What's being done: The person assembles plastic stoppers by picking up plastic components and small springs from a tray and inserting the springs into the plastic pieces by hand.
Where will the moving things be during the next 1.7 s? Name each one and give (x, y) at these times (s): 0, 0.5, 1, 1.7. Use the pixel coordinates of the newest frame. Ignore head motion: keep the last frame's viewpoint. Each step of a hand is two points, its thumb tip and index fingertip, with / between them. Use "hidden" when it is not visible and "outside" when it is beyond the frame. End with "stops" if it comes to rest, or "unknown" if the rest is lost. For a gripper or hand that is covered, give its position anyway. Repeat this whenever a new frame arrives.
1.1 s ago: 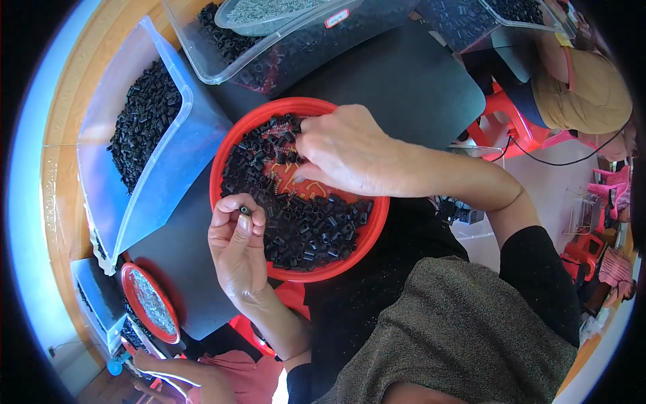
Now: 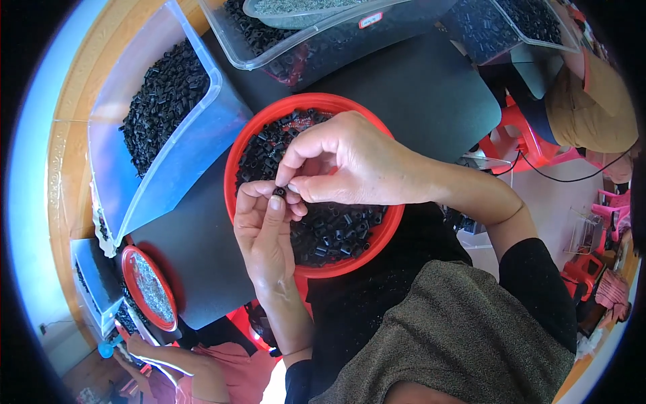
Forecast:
small black plastic stopper: (279, 192) (280, 197) (281, 203) (292, 198)
left hand: (275, 197)/(273, 187) (275, 202)/(271, 192) (276, 209)/(272, 201) (284, 201)/(285, 196)
right hand: (300, 191)/(291, 188) (295, 189)/(264, 162) (295, 198)/(265, 165) (305, 199)/(275, 166)

